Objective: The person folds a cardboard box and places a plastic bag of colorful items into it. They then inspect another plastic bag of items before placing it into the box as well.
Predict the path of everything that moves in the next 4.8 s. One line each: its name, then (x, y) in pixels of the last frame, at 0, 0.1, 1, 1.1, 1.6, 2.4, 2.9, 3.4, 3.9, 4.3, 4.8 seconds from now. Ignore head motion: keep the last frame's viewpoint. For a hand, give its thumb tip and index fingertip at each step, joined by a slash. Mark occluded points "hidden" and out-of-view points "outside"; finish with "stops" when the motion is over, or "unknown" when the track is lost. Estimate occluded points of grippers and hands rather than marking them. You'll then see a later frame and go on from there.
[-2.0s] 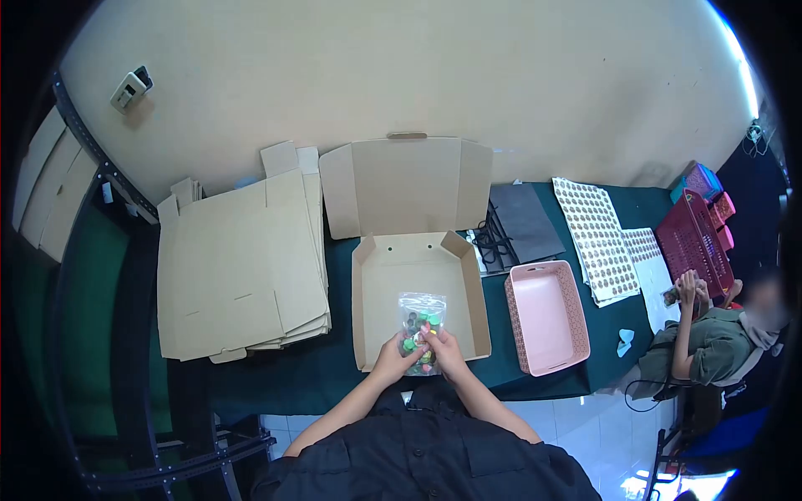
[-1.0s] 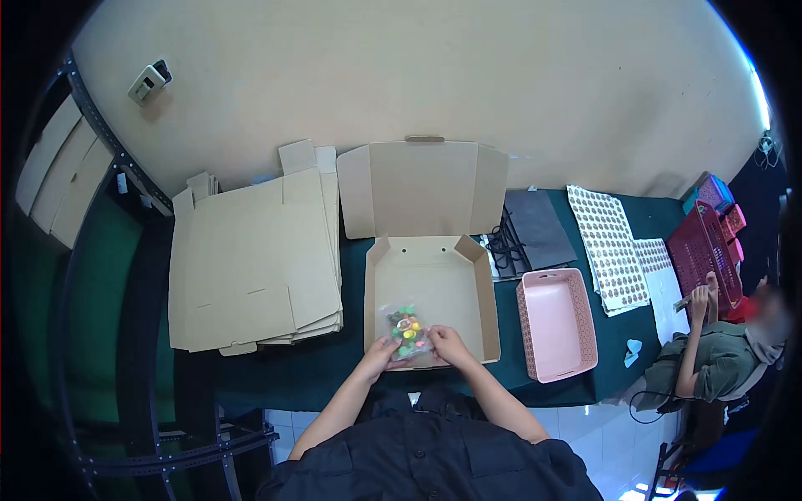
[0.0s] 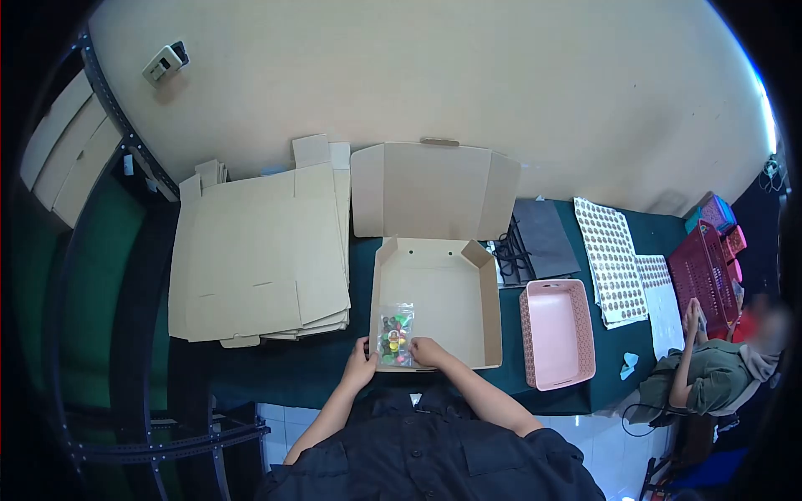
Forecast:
clear zip bag of colorful items: hidden hidden (573, 346) (573, 346) (572, 346) (517, 316) (460, 336) (432, 348) (430, 356) (432, 354) (441, 354)
left hand: (377, 353)/(368, 340) (377, 354)/(369, 340) (376, 357)/(369, 342) (376, 356)/(368, 340) (442, 350)/(436, 320) (487, 325)/(484, 319) (437, 336)/(440, 332) (410, 343)/(417, 341) (406, 342)/(417, 342) (411, 345)/(417, 343) (427, 358)/(425, 345)
right hand: (408, 347)/(411, 349) (408, 347)/(413, 348) (410, 353)/(417, 351) (418, 348)/(423, 346) (560, 350)/(572, 345) (489, 327)/(483, 313) (443, 341)/(435, 331) (426, 347)/(417, 335) (428, 348)/(416, 340) (425, 349)/(416, 336) (430, 350)/(424, 341)

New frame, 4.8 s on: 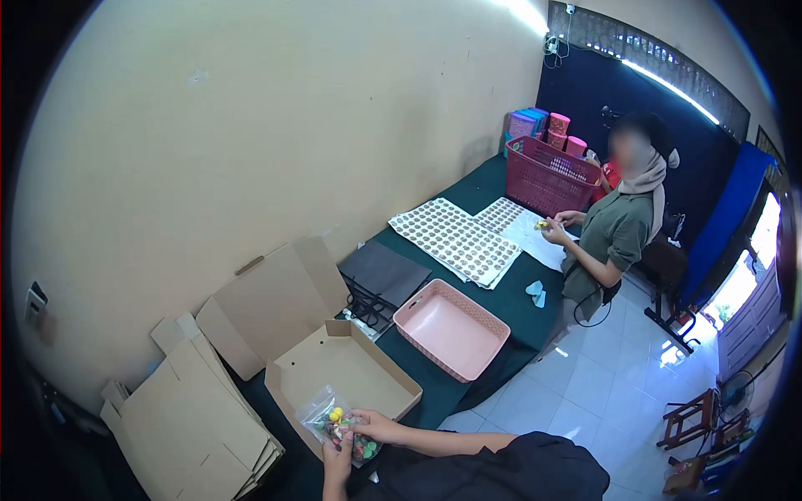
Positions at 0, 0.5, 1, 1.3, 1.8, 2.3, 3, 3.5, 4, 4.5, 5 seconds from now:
clear zip bag of colorful items: (338, 425) (339, 422) (340, 420) (339, 419) (331, 419) (316, 407) (316, 415) (318, 421) (322, 424) (333, 421) (326, 426)
left hand: (349, 433)/(342, 425) (352, 435)/(339, 426) (353, 435)/(342, 428) (348, 433)/(337, 423) (349, 436)/(340, 430) (324, 428)/(328, 423) (318, 428)/(322, 423) (322, 435)/(328, 432) (313, 440)/(317, 431) (350, 435)/(339, 429) (352, 438)/(336, 430)
right hand: (346, 425)/(338, 422) (342, 429)/(334, 418) (343, 422)/(334, 420) (343, 424)/(332, 421) (341, 425)/(333, 421) (332, 417)/(325, 421) (333, 423)/(324, 423) (334, 429)/(324, 426) stops

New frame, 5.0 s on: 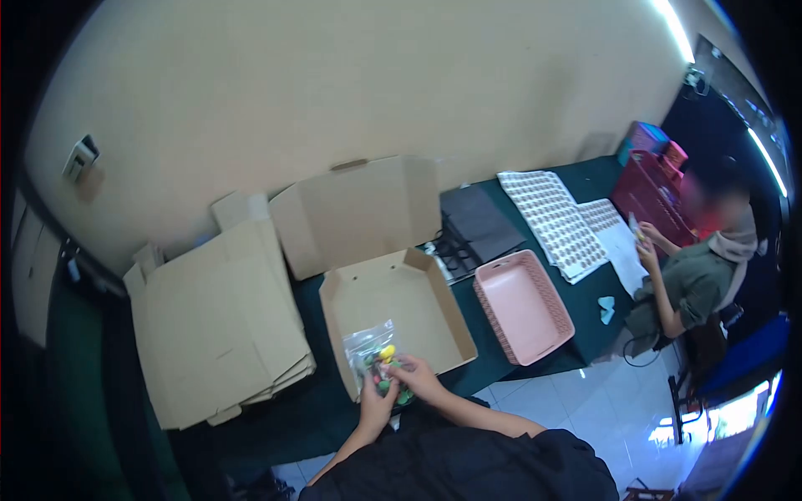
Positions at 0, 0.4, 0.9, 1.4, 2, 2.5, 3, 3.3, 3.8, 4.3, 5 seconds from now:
clear zip bag of colorful items: (383, 364) (372, 365) (371, 367) (372, 367) (379, 368) (388, 386) (384, 350) (370, 362) (378, 374) stops
left hand: (394, 381)/(380, 366) (371, 368)/(372, 365) (357, 369)/(367, 368) (369, 369)/(369, 367) (392, 384)/(374, 368) (378, 376)/(369, 371) (359, 369)/(351, 357) (394, 382)/(368, 341) (376, 368)/(378, 365) (371, 371)/(369, 370) (363, 377)/(364, 375)
right hand: (388, 368)/(384, 364) (382, 363)/(374, 363) (385, 363)/(373, 365) (382, 367)/(376, 366) (388, 362)/(383, 365) (387, 367)/(382, 368) (410, 338)/(396, 329) (381, 367)/(372, 344) (391, 361)/(385, 362) (393, 362)/(385, 362) (399, 357)/(382, 361)

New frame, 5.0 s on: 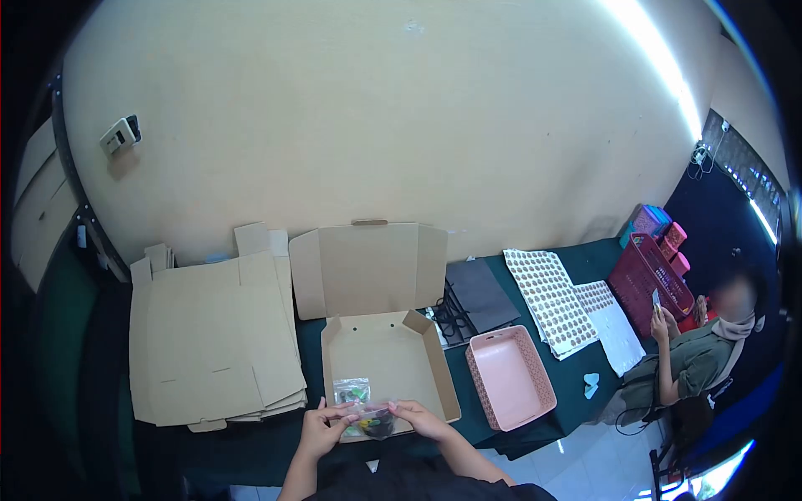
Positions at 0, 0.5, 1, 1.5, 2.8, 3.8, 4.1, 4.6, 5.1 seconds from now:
clear zip bag of colorful items: (372, 420) (369, 415) (367, 410) (381, 435) (383, 406) (387, 394) (373, 410) (376, 420) (390, 402)
left hand: (354, 418)/(355, 416) (376, 410)/(364, 384) (366, 408)/(366, 399) (363, 417)/(370, 413) (389, 425)/(375, 403) (358, 407)/(354, 391) (379, 417)/(369, 396) (358, 407)/(366, 404) (386, 429)/(366, 396)
right hand: (392, 405)/(373, 407) (379, 406)/(371, 390) (388, 396)/(384, 383) (395, 407)/(380, 411) (390, 403)/(383, 398) (397, 393)/(387, 383) (376, 407)/(378, 387) (388, 397)/(386, 400) (420, 384)/(408, 386)

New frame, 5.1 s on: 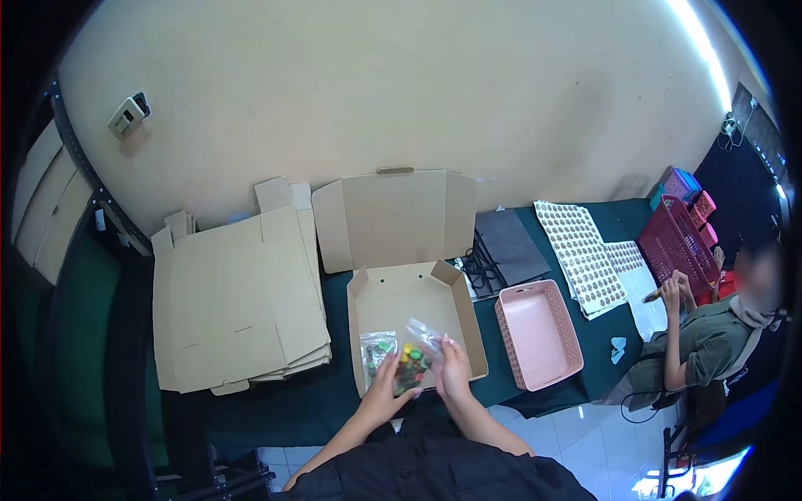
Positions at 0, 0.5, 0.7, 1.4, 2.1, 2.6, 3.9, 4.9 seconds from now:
clear zip bag of colorful items: (416, 357) (390, 365) (393, 368) (415, 358) (413, 351) stops
clear zip bag of colorful items: hidden hidden hidden (620, 318) (620, 318) (547, 339) (413, 359) (415, 358)
left hand: (411, 386)/(392, 350) (391, 368)/(399, 372) (383, 365)/(399, 373) (370, 347)/(385, 355) (378, 351)/(379, 352) (370, 362)/(381, 359) (407, 360)/(411, 356) (393, 358)/(405, 353)
right hand: (447, 338)/(435, 340) (408, 360)/(407, 350) (401, 367)/(398, 358) (423, 354)/(429, 353) (487, 326)/(492, 315) (537, 348)/(546, 340) (421, 360)/(412, 358) (417, 362)/(407, 357)

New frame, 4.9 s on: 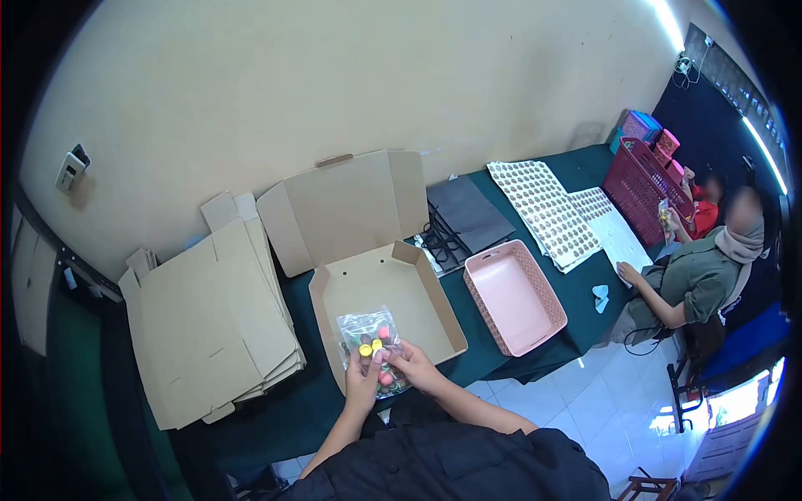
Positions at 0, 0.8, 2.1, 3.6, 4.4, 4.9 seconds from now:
clear zip bag of colorful items: (377, 351) (391, 354) (394, 385) (383, 378) (369, 350) (389, 361)
left hand: (362, 352)/(373, 345) (402, 370)/(390, 349) (381, 365)/(374, 351) (347, 363)/(362, 361) (367, 356)/(370, 346) (400, 381)/(385, 353)

